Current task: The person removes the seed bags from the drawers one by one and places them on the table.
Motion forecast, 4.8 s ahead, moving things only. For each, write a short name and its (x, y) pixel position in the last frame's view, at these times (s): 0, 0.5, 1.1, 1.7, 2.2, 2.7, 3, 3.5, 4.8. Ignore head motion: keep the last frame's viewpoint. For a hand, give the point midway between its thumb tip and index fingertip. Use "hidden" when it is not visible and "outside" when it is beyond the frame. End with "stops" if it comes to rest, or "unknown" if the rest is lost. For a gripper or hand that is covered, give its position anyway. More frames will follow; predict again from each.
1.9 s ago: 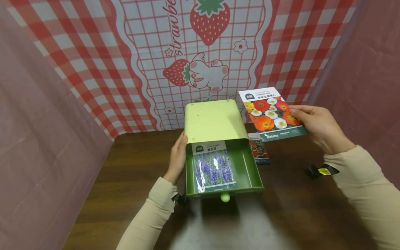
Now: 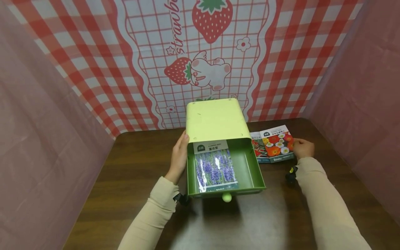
right hand: (297, 140) (292, 143) (290, 150) (290, 151) (291, 143) (289, 118) (276, 112) (246, 129) (226, 161)

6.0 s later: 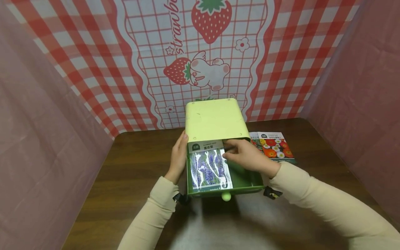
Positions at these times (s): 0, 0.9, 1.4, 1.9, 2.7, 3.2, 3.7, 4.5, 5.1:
lavender seed packet: (209, 166) (210, 166) (213, 164) (219, 163) (224, 173) (228, 174) (255, 133) (295, 107) (307, 120)
right hand: (225, 149) (226, 159) (229, 152) (235, 148) (239, 159) (245, 159) (271, 130) (313, 106) (322, 121)

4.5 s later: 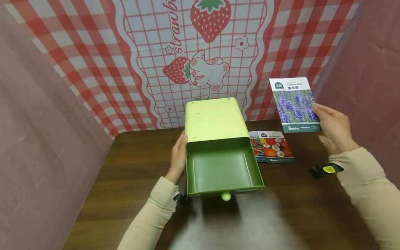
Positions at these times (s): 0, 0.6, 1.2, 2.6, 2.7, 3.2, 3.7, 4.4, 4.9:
lavender seed packet: (295, 106) (306, 119) (300, 137) (295, 144) stops
right hand: (313, 105) (322, 120) (316, 134) (313, 142) (313, 143) (311, 146) (310, 149) (308, 146) (299, 129)

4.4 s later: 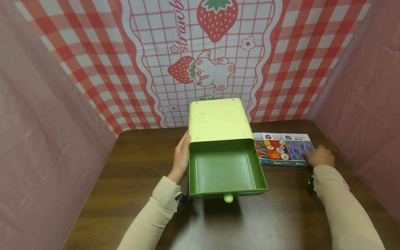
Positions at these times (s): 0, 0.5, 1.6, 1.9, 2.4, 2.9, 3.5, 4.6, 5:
green drawer with round knob: (227, 169) (227, 169) (227, 169) (227, 169) (227, 169) (227, 169) (226, 169) (225, 160) (223, 153)
right hand: (314, 149) (304, 131) (263, 157) (252, 176) (240, 200) (235, 207) (230, 201) (227, 176) (225, 162)

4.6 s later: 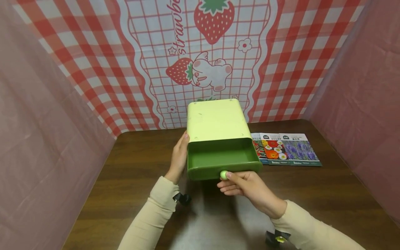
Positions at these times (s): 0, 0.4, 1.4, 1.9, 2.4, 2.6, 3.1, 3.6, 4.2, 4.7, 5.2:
green drawer with round knob: (223, 160) (221, 153) (220, 146) stops
green drawer with round knob: hidden (214, 162) (214, 162) (214, 162) (214, 162) (214, 162) (217, 159) (217, 158) (220, 164) (222, 170) (223, 176)
right hand: (225, 176) (223, 162) (221, 149) (224, 152) (224, 161) (223, 162) (221, 163) (220, 162) (221, 169) (223, 179) (226, 191)

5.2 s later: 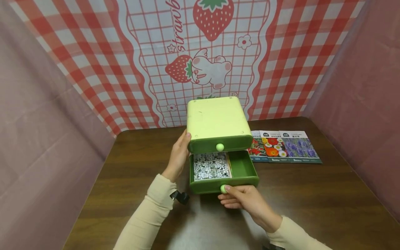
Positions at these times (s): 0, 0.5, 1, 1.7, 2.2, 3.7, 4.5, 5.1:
green drawer with round knob: (223, 172) (224, 177) (224, 179) stops
white flower seed packet: (211, 167) (211, 167) (211, 167) (211, 167) (211, 167) (211, 167) (213, 175) (211, 177)
right hand: (226, 188) (228, 200) (229, 208) (228, 212) (233, 217) (226, 170) (222, 175) (222, 173)

